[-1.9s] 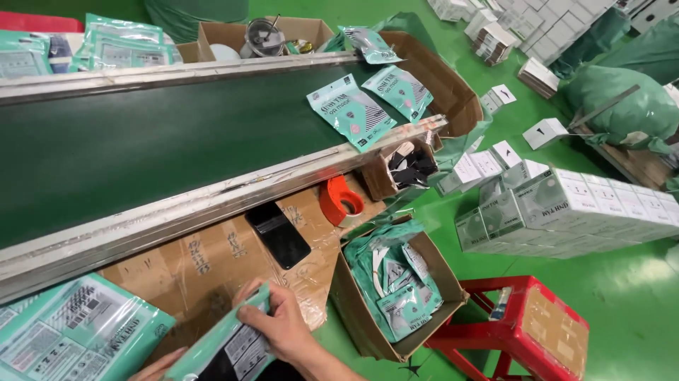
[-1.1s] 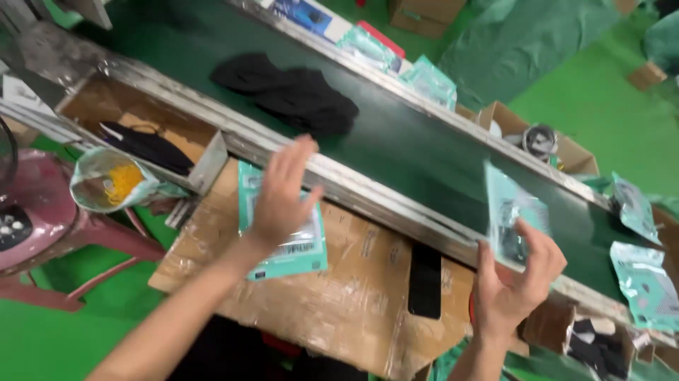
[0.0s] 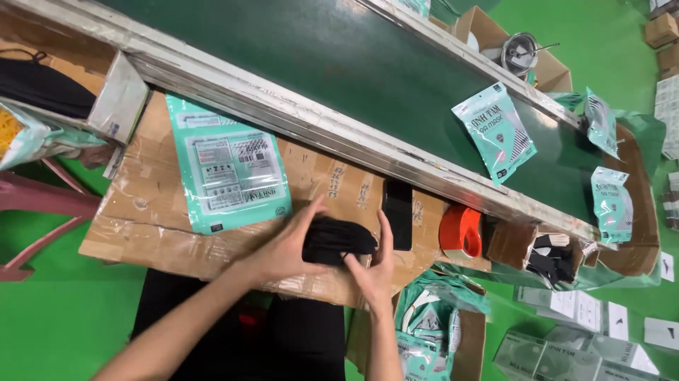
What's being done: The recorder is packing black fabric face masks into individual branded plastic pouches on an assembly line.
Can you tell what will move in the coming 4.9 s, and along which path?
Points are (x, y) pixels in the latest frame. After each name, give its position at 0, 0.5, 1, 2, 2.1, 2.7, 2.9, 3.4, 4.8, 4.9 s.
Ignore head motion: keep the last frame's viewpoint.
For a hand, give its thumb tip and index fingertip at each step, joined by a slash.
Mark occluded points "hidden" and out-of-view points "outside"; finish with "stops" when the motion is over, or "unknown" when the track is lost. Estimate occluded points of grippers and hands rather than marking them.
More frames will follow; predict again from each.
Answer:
teal plastic mask pouch: (233, 178) (233, 178) (242, 187) (300, 195) (308, 191) (330, 248) (329, 272) (332, 261) (539, 176) (539, 176)
stack of black masks: (338, 241) (339, 233) (285, 237) (330, 199) (336, 188) (329, 256) (324, 283) (322, 278) hidden hidden
stack of black masks: hidden hidden hidden hidden hidden hidden hidden hidden (384, 255) (366, 240)
left hand: (325, 273)/(322, 195) (304, 243)/(300, 202) (268, 219)/(265, 215) (311, 249)/(312, 239) (317, 254)/(321, 242) (303, 231)/(301, 219) (302, 236)/(299, 231) (320, 244)/(319, 233) (350, 257)/(381, 220) (328, 266)/(345, 186)
right hand: (337, 254)/(375, 210) (350, 241)/(358, 222) (304, 221)/(312, 207) (321, 241)/(317, 237) (331, 237)/(326, 231) (381, 243)/(383, 231) (387, 239)/(385, 242) (353, 249)/(352, 238) (359, 249)/(367, 227) (352, 254)/(370, 225)

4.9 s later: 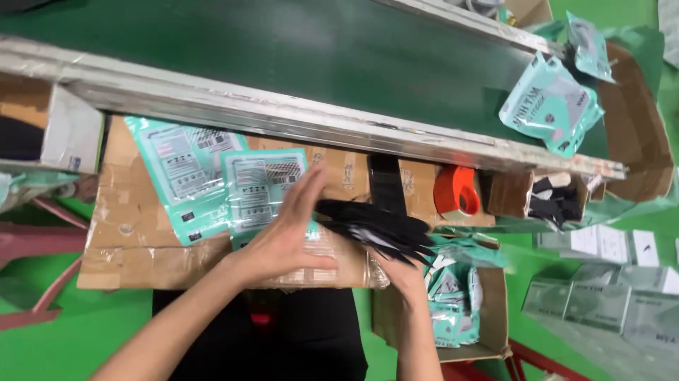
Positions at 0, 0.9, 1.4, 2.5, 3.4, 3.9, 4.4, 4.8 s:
teal plastic mask pouch: (265, 193) (292, 180) (276, 191) outside (300, 199) (320, 258) (326, 275) (325, 262)
stack of black masks: (373, 229) (460, 269) (511, 349) outside (323, 202) (290, 269) (307, 293) (312, 285)
left hand: (335, 269)/(336, 184) (307, 232)/(317, 213) (267, 240)/(283, 226) (255, 208)/(261, 200) (313, 245)/(310, 238) (311, 269)/(314, 251) (278, 255)/(275, 250) (304, 271)/(303, 262)
right hand: (361, 245)/(375, 212) (468, 289)/(469, 289) (528, 361)/(524, 363) outside (337, 257)/(330, 251) (334, 266)/(337, 253) (377, 241)/(376, 240) (341, 265)/(343, 254)

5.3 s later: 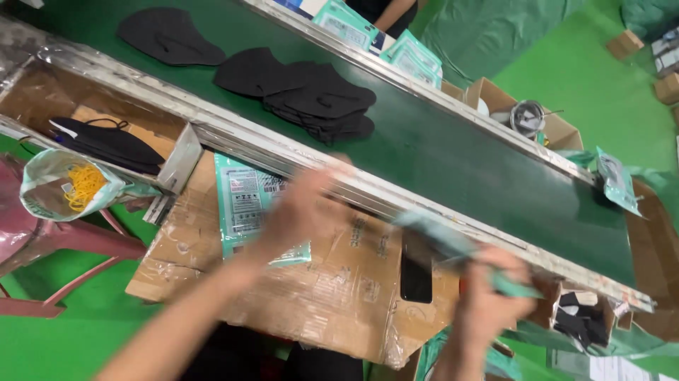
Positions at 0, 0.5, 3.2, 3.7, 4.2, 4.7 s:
teal plastic mask pouch: (458, 250) (503, 208) stops
teal plastic mask pouch: (260, 217) (260, 217) hidden (312, 232) (309, 224) (342, 252)
stack of black masks: (316, 101) (339, 76) (426, 319) (331, 297) (336, 264) (340, 246)
left hand: (346, 210)/(345, 176) (321, 116)/(337, 83) unknown
right hand: (474, 256)/(482, 259) (409, 264)/(419, 243) (361, 307)/(368, 291) (326, 290)/(338, 281) (344, 268)/(353, 258) (356, 283)/(361, 279)

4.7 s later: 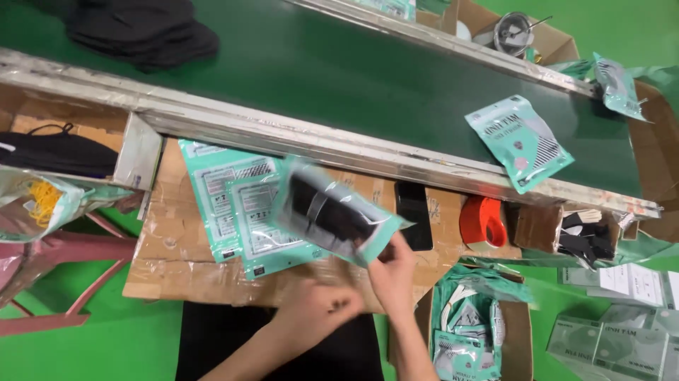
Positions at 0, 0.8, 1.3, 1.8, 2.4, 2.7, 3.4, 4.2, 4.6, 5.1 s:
teal plastic mask pouch: (337, 214) (350, 272) (369, 242) (491, 133) stops
teal plastic mask pouch: (271, 228) (271, 228) (271, 228) (271, 228) (271, 228) (271, 228) (276, 198) (336, 204) (365, 201) (420, 283)
stack of black masks: (329, 212) (340, 278) (351, 257) hidden hidden hidden hidden hidden hidden hidden
stack of black masks: (143, 30) (143, 30) (143, 30) (257, 61) (377, 239) (350, 255) (304, 256) (326, 247) (328, 198) (325, 228)
left hand: (354, 306)/(349, 297) (318, 238)/(316, 232) (332, 218)/(330, 208) (250, 86)/(256, 48) (353, 275)/(344, 197) (340, 274)/(328, 212) (286, 244)/(295, 232) (304, 253)/(294, 238) (321, 271)/(322, 268) (299, 259)/(320, 252)
right hand: (358, 243)/(363, 238) (397, 230)/(399, 232) (385, 229)/(389, 225) (394, 232)/(398, 216) (375, 257)/(391, 230) (344, 270)/(381, 227) (326, 245)/(327, 236) (332, 244)/(345, 229) (334, 245)/(330, 248) (358, 281)/(367, 272)

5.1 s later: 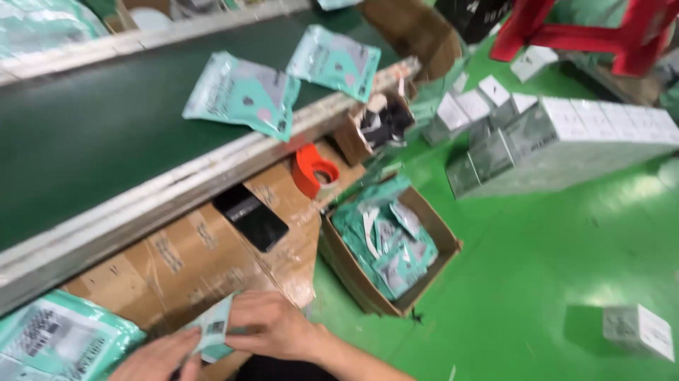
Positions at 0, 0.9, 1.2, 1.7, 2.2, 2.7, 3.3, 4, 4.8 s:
teal plastic mask pouch: (210, 330) outside (171, 329) (226, 131) stops
teal plastic mask pouch: (64, 341) (64, 341) (64, 341) (64, 341) (64, 341) (64, 341) (64, 341) outside (78, 342)
stack of black masks: (161, 319) outside (179, 348) hidden hidden hidden hidden hidden hidden
stack of black masks: hidden outside outside outside outside outside (213, 340) outside outside
left hand: (183, 356)/(197, 330) (153, 377)/(145, 377) (119, 348)/(86, 340) outside outside (229, 369)/(144, 323) (179, 379)/(161, 364) outside (148, 368)/(136, 360)
right hand: (219, 341)/(216, 328) (223, 318)/(230, 318) (224, 276)/(232, 261) (122, 7)/outside (133, 199)/(107, 161) (223, 334)/(214, 273) (259, 279)/(254, 263) (196, 331)/(192, 325) (208, 336)/(201, 327)

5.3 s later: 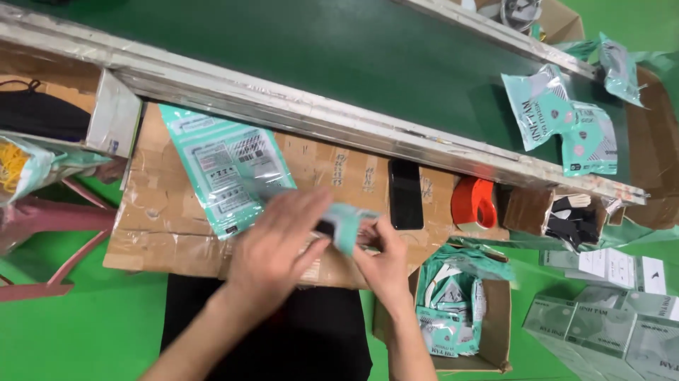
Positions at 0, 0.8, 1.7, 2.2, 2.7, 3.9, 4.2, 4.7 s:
teal plastic mask pouch: (342, 225) (323, 256) (519, 122) (507, 124) stops
teal plastic mask pouch: (236, 178) (236, 178) (236, 178) (236, 178) (236, 178) (246, 212) (307, 188) (300, 192)
stack of black masks: (326, 226) (304, 270) hidden hidden hidden hidden hidden hidden
stack of black masks: outside outside outside (281, 6) (339, 232) (293, 258) (317, 245) (322, 193)
left hand: (324, 245)/(330, 220) (282, 228)/(282, 233) (204, 50)/outside (297, 38)/(308, 17) (335, 265)/(309, 196) (274, 233)/(276, 222) (292, 253)/(282, 240) (308, 247)/(307, 238)
right hand: (343, 240)/(351, 227) (380, 223)/(377, 227) (488, 167)/(517, 154) (391, 197)/(397, 180) (336, 248)/(365, 203) (306, 239)/(311, 229) (324, 234)/(331, 219) (327, 242)/(325, 247)

